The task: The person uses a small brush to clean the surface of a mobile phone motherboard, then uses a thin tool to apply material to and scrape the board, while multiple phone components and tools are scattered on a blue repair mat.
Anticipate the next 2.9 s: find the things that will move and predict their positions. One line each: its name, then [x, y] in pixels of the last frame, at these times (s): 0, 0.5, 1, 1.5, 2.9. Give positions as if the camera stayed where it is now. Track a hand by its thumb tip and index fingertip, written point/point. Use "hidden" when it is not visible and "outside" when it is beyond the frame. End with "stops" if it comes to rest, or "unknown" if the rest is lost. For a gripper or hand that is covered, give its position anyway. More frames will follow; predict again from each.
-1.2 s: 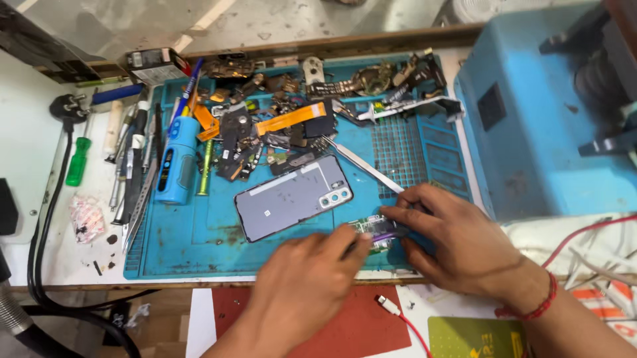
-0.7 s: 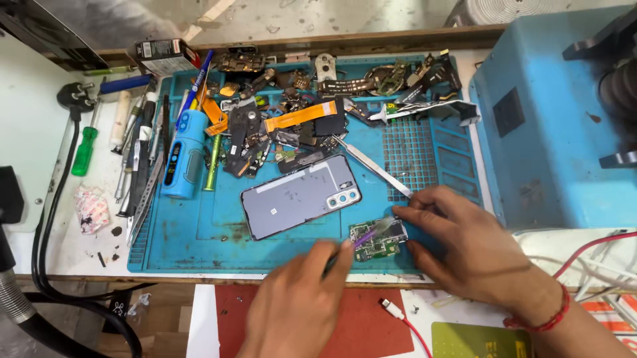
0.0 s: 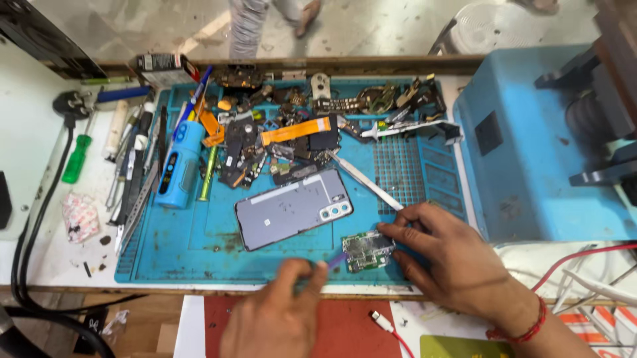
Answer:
small purple-handled brush: [336, 261] [327, 249] [345, 272] [372, 278] [417, 252]
left hand: [309, 294]/[326, 262] [317, 284]/[315, 274] [321, 287]/[321, 271] [337, 303]/[335, 287] [348, 276]/[350, 261]
right hand: [403, 261]/[381, 228] [403, 261]/[382, 228] [401, 260]/[382, 229] [405, 259]/[386, 228] [442, 332]/[425, 270]

